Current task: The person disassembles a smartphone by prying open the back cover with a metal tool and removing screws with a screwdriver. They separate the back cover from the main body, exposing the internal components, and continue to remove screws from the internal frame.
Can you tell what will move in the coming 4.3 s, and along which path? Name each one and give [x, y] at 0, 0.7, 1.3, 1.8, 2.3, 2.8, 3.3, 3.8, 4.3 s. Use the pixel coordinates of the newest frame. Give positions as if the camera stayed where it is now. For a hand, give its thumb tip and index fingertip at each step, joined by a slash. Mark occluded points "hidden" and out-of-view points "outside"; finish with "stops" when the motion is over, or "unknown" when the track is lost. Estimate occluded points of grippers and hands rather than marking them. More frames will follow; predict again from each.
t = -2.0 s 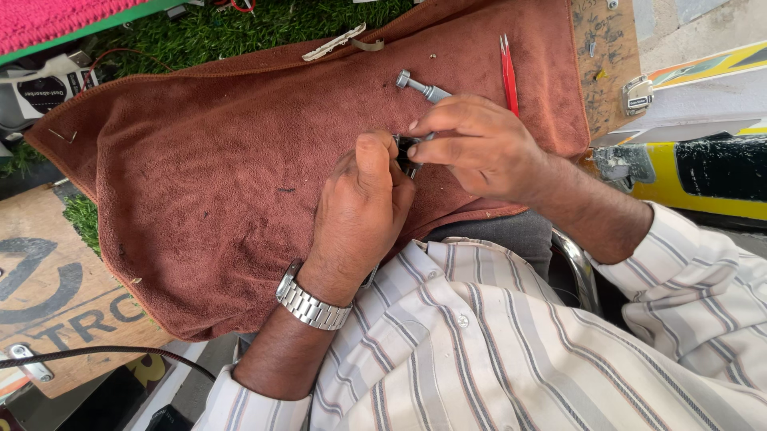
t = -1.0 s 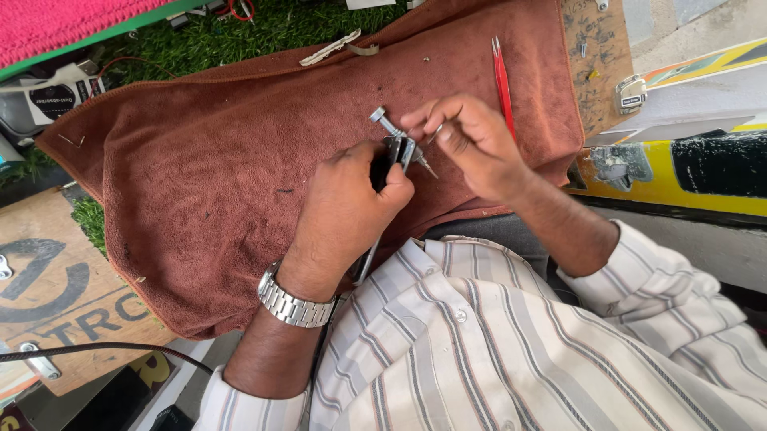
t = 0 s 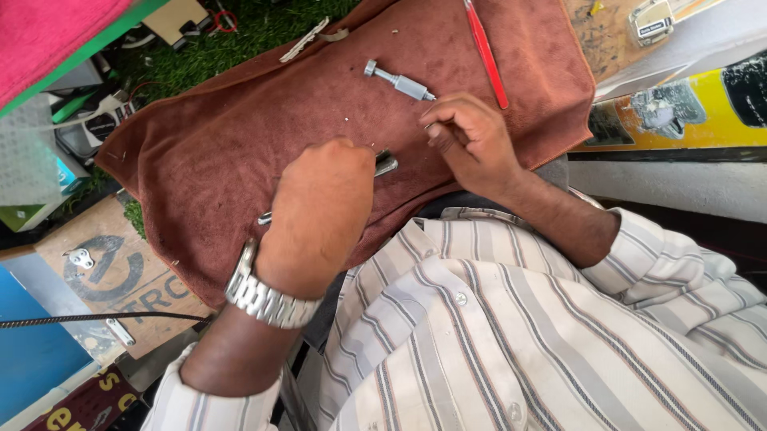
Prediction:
smartphone main body: [330, 189] [331, 192] [334, 195] [334, 196] [330, 197] [393, 181] [401, 221] [376, 214] [363, 218]
dark phone back cover: [326, 186] [326, 189] [327, 191] [328, 192] [324, 193] [376, 168] [359, 194] [347, 209] [327, 210]
small thin metal pry blade: [425, 129] [397, 155] [386, 145] [383, 144] [381, 148] hidden hidden hidden hidden
left hand: [354, 167]/[360, 171] [369, 167]/[370, 153] [377, 165]/[368, 145] [376, 166]/[369, 146] [370, 167]/[366, 159] [380, 191]/[384, 117] [376, 181]/[386, 145] [354, 220]/[356, 160] [343, 217]/[331, 206]
right hand: [429, 127]/[426, 120] [409, 153]/[405, 145] [415, 150]/[396, 140] [408, 155]/[394, 140] [404, 148]/[389, 137] [443, 115]/[423, 117] [405, 166]/[399, 155] [400, 164]/[396, 151] [378, 172]/[370, 163]

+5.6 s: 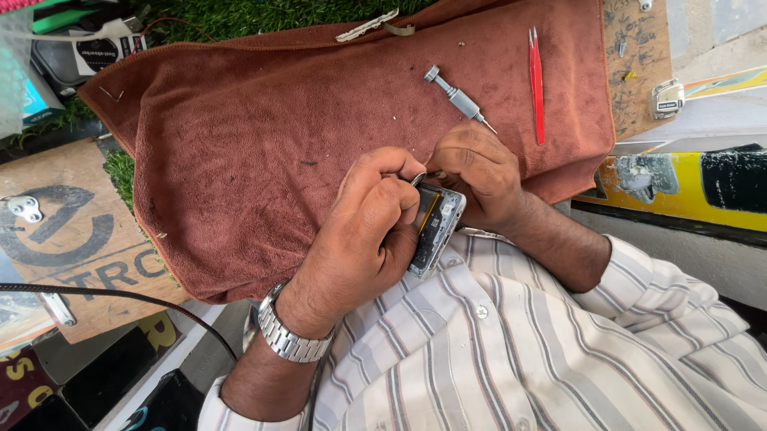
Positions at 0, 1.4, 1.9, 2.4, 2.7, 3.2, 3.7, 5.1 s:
dark phone back cover: [405, 192] [401, 187] [389, 196] [402, 186] [401, 183] [403, 186] [399, 183] [383, 202]
left hand: [412, 212]/[410, 211] [403, 207]/[401, 204] [397, 204]/[396, 198] [402, 211]/[402, 206] [398, 210]/[399, 203] [402, 211]/[400, 205] [398, 208]/[395, 205] [395, 204]/[389, 199]
right hand: [427, 178]/[435, 165] [420, 174]/[426, 159] [423, 190]/[423, 162] [425, 184]/[431, 167] [427, 164]/[430, 156] [424, 187]/[419, 167] [418, 179]/[420, 165] [411, 182]/[406, 162]

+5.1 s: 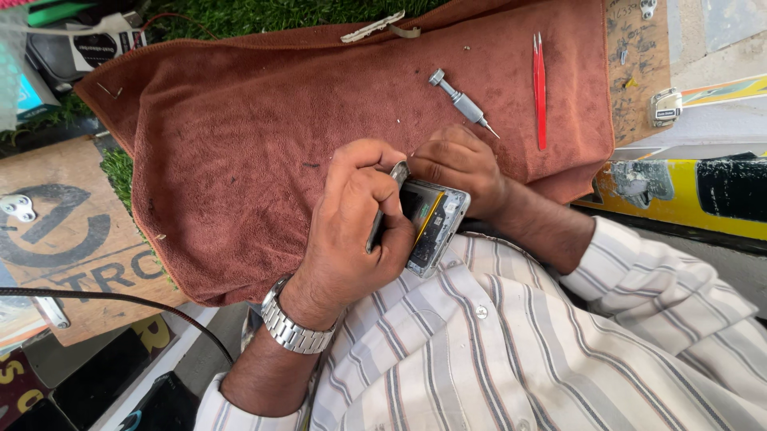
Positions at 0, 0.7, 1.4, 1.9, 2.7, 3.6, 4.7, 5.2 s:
smartphone main body: [429, 223] [357, 130] [344, 145] [348, 150] [368, 152] [371, 155] [358, 145] [344, 129]
dark phone back cover: [386, 201] [360, 157] [334, 181] [342, 193] [354, 194] [362, 202] [359, 189] [343, 161]
small thin metal pry blade: hidden [423, 143] [400, 168] [409, 167] [422, 166] [419, 176] [436, 173] [423, 146]
left hand: [397, 203]/[393, 198] [358, 125]/[320, 136] [368, 146]/[330, 179] [380, 152]/[342, 187] [393, 153]/[350, 192] [401, 160]/[361, 194] [376, 146]/[326, 190] [335, 116]/[298, 168]
right hand: [412, 183]/[408, 162] [429, 154]/[422, 148] [405, 173]/[411, 162] [410, 172]/[412, 161] [427, 173]/[430, 153] [437, 185]/[429, 169] [449, 183]/[447, 175] [427, 148]/[432, 142]

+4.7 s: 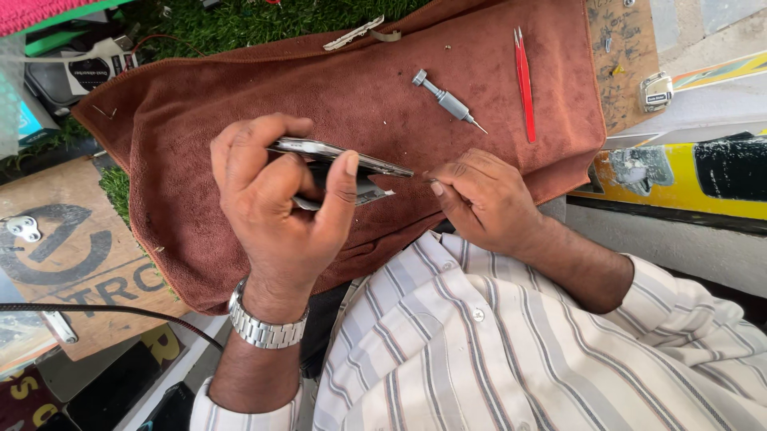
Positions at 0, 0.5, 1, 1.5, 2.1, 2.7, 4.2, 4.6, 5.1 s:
smartphone main body: [338, 156] [325, 141] [309, 133] [304, 136] [305, 144] [302, 142] [297, 156] [301, 145] [298, 146]
dark phone back cover: [342, 199] [326, 172] [308, 164] [302, 166] [299, 171] [293, 167] [286, 168] [289, 159] [287, 158]
small thin metal pry blade: [423, 177] [408, 151] [388, 146] [379, 155] [380, 165] [385, 166] [379, 180] stops
left hand: [356, 156]/[309, 202] [315, 129]/[282, 182] [283, 113]/[264, 166] [283, 118]/[262, 173] [281, 127]/[258, 171] [267, 125]/[248, 166] [349, 192]/[351, 169] [356, 173]/[355, 179] [356, 173]/[357, 171]
right hand: [436, 186]/[434, 178] [411, 153]/[416, 147] [394, 149]/[396, 144] [388, 157]/[393, 156] [389, 168]/[384, 163] [396, 168]/[401, 170] [385, 186]/[395, 183] [388, 177]/[393, 177] [381, 180]/[393, 184]

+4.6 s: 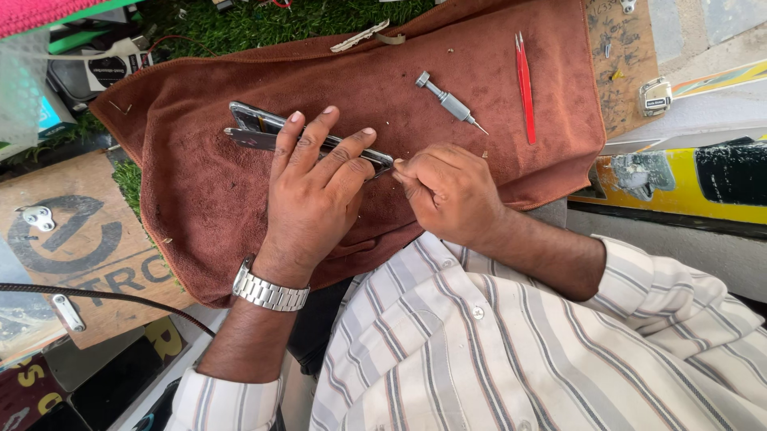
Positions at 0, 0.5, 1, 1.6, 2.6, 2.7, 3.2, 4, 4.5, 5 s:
smartphone main body: [312, 136] [309, 137] [312, 139] [312, 144] [313, 143] [311, 141] [309, 140] [307, 143] [305, 148] [343, 100]
dark phone back cover: [300, 151] [298, 149] [302, 154] [301, 158] [302, 162] [300, 162] [295, 162] [296, 167] [296, 183] [311, 166]
left hand: [365, 166]/[364, 172] [365, 166]/[366, 164] [370, 183]/[364, 189] [371, 188]/[358, 195] [359, 198]/[349, 212] [358, 199]/[350, 213] [351, 207]/[349, 219] [350, 210]/[351, 212] [340, 194]/[343, 188] [331, 191]/[346, 170]
right hand: [397, 170]/[402, 170] [390, 174]/[401, 178] [408, 185]/[406, 170] [403, 191]/[405, 186] [393, 189]/[406, 188] [392, 191]/[403, 189] [392, 197]/[395, 192] [373, 181]/[364, 159] [365, 180]/[359, 153] [404, 117]/[392, 122]

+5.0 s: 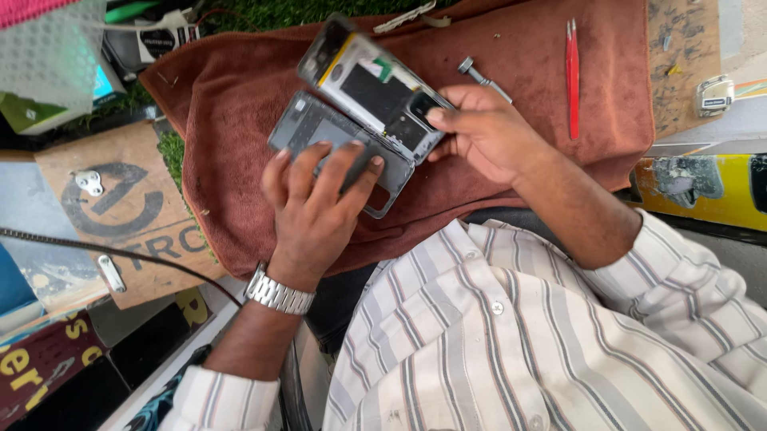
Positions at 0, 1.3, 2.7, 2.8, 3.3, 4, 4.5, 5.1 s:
smartphone main body: [375, 91] [583, 58] [386, 115] [386, 115] [381, 119] [393, 121] [396, 122] [415, 130]
dark phone back cover: [340, 153] [290, 133] [333, 133] stops
small thin metal pry blade: hidden hidden [485, 158] [485, 159] [475, 158] [477, 162] [475, 173] [471, 183]
left hand: [358, 179]/[374, 160] [309, 187]/[292, 162] [416, 160]/[393, 124] [416, 160]/[392, 125] [416, 162]/[390, 133] [421, 159]/[397, 125] [422, 166]/[401, 128] [426, 164]/[415, 117]
right hand: [434, 111]/[421, 116] [593, 123]/[580, 111] [497, 166]/[502, 163] [497, 165]/[502, 162] [474, 162]/[493, 166] [478, 170]/[490, 179] [475, 178]/[492, 186] [482, 186]/[483, 188]

